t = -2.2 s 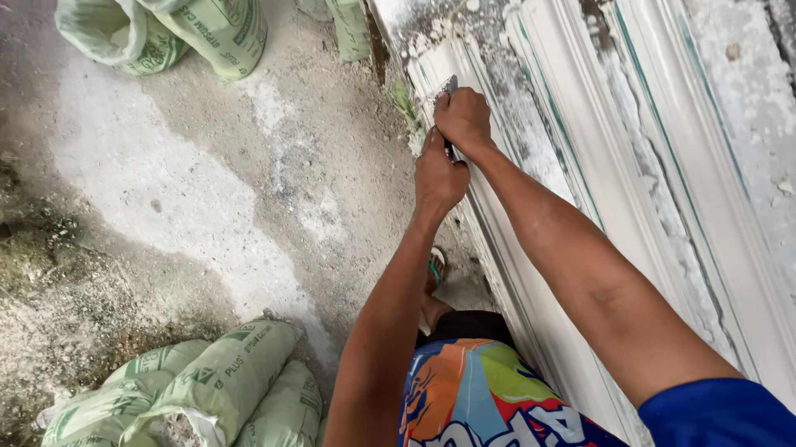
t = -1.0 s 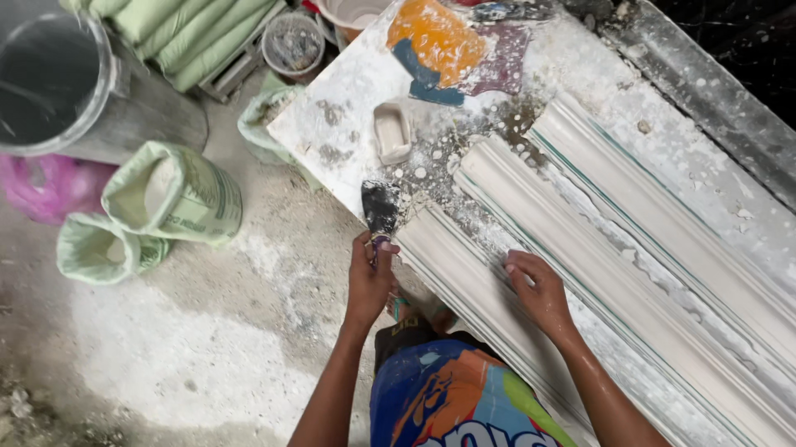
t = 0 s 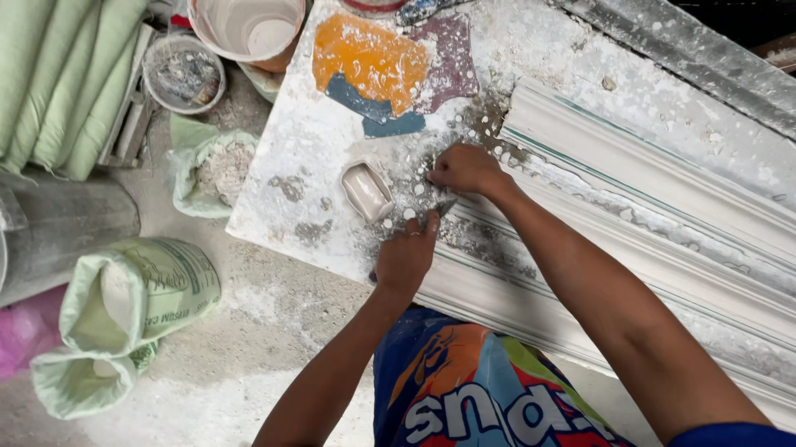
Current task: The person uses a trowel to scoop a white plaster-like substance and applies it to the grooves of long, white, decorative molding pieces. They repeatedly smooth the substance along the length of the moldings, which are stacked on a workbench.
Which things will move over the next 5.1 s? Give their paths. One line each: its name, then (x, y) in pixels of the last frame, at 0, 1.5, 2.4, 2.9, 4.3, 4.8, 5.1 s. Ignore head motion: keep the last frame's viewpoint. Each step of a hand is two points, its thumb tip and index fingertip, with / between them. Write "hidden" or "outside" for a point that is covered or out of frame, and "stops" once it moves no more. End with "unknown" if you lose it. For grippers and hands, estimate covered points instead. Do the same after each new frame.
putty knife with purple handle: (435, 216) (440, 198) (454, 180) (455, 176) (423, 197) (483, 209) (523, 216)
left hand: (423, 240)/(431, 212) (428, 224)/(429, 204) (445, 204)/(445, 184) (444, 200)/(443, 181) (429, 191)/(424, 191) (461, 191)/(458, 179) (470, 141)/(461, 128)
right hand: (431, 176)/(443, 182) (482, 169)/(484, 162) (474, 172)/(485, 178) (479, 174)/(485, 187) (482, 181)/(488, 192) (474, 180)/(479, 174) (483, 174)/(484, 180)

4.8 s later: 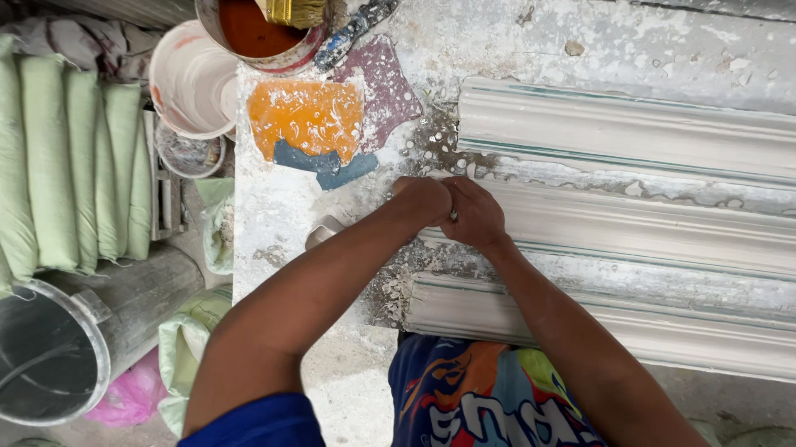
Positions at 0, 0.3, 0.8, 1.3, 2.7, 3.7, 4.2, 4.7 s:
putty knife with purple handle: (454, 231) (495, 232) (577, 233) (653, 221) (557, 221) (591, 202) (655, 203) outside
left hand: (431, 215)/(430, 198) (412, 176)/(405, 158) (583, 244)/(560, 233) (615, 226)/(620, 212) (573, 234)/(576, 225) (576, 195)/(602, 192) (654, 206)/(667, 193) outside
right hand: (437, 205)/(442, 195) (439, 201)/(443, 205) (605, 266)/(592, 220) (676, 238)/(650, 213) (577, 301)/(573, 260) (775, 300)/outside (777, 300)/outside (776, 314)/outside

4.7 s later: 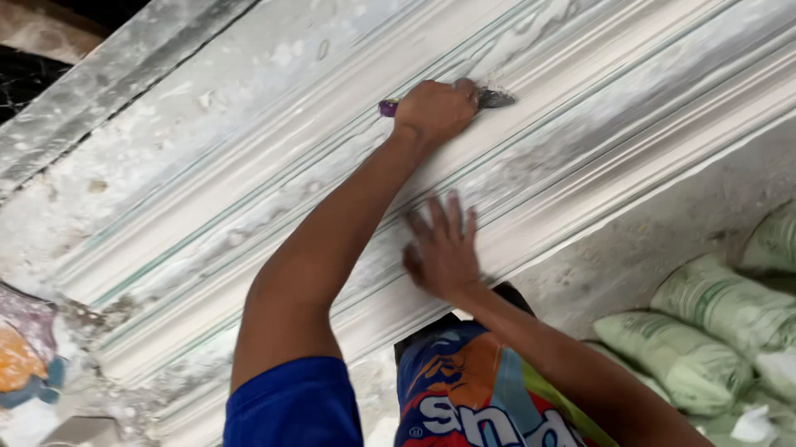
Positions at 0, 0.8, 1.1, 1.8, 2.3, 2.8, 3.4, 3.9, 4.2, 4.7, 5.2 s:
putty knife with purple handle: (473, 99) outside outside outside outside outside outside outside outside outside outside
left hand: (461, 101)/(463, 100) outside outside outside outside outside outside outside outside outside outside
right hand: (408, 252)/(407, 211) (665, 73)/(681, 26) outside outside outside outside outside outside outside outside outside

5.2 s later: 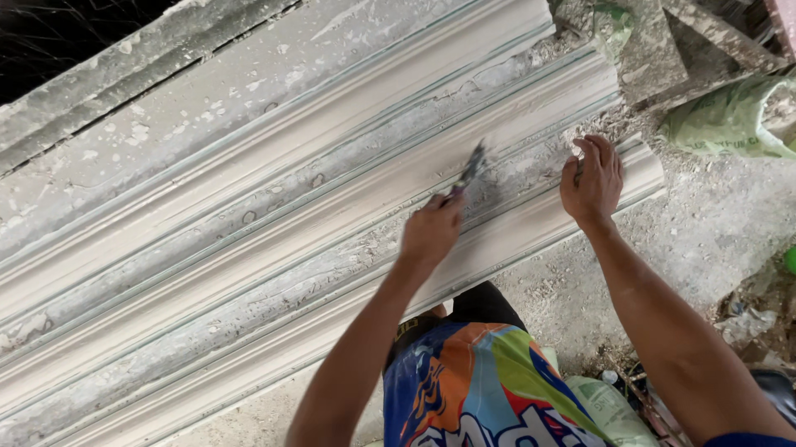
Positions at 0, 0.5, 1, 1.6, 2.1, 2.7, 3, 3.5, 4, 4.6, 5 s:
putty knife with purple handle: (461, 184) (527, 150) (573, 128) (616, 102) (430, 246) (378, 231) (367, 239) (281, 277) (189, 332) (53, 398) outside
left hand: (458, 213)/(463, 202) (528, 181)/(531, 169) (573, 164)/(571, 158) (610, 136)/(599, 114) (464, 256)/(426, 251) (437, 230)/(386, 237) (413, 232)/(374, 242) (321, 273)/(288, 280) (239, 327)/(200, 329) (98, 392)/(65, 394) outside
right hand: (573, 159)/(576, 141) (576, 161)/(578, 147) (575, 174)/(577, 156) (576, 178)/(575, 158) (493, 165)/(479, 154) (437, 181)/(417, 171) (439, 183)/(419, 173) (437, 180)/(419, 170) (275, 263)/(258, 262) (240, 294)/(212, 296) (259, 291)/(239, 284)

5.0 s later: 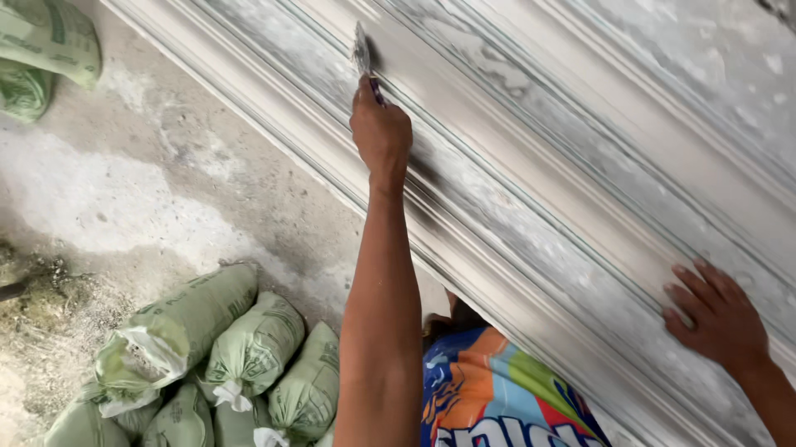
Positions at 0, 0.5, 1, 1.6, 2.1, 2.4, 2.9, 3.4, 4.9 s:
putty knife with purple handle: (367, 71) outside outside outside outside outside outside outside outside
left hand: (380, 107)/(365, 75) (297, 36)/outside outside outside outside outside outside outside outside
right hand: (665, 311)/(667, 289) (500, 170)/(499, 147) outside outside outside outside outside outside outside

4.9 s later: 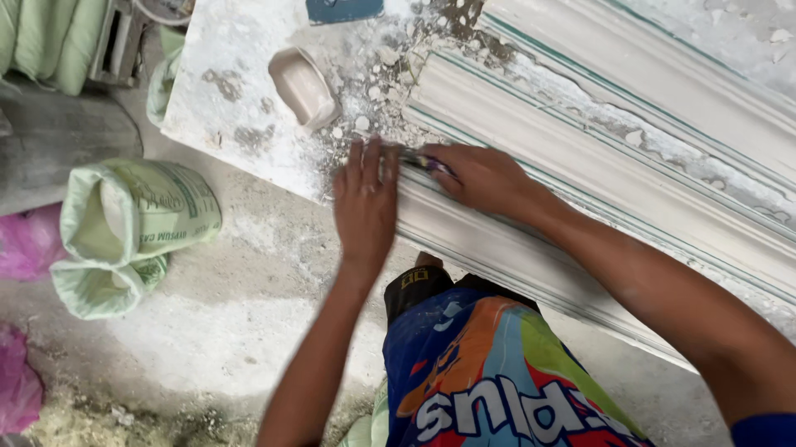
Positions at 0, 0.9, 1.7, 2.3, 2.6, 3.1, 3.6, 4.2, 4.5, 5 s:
putty knife with purple handle: (420, 160) (497, 202) (784, 331) outside outside outside outside outside outside outside
left hand: (383, 179)/(390, 144) (503, 210)/(495, 193) (784, 325)/(769, 324) outside outside outside outside outside outside outside
right hand: (435, 175)/(422, 151) (692, 352)/(748, 372) (690, 349)/(754, 369) outside outside outside outside outside outside outside

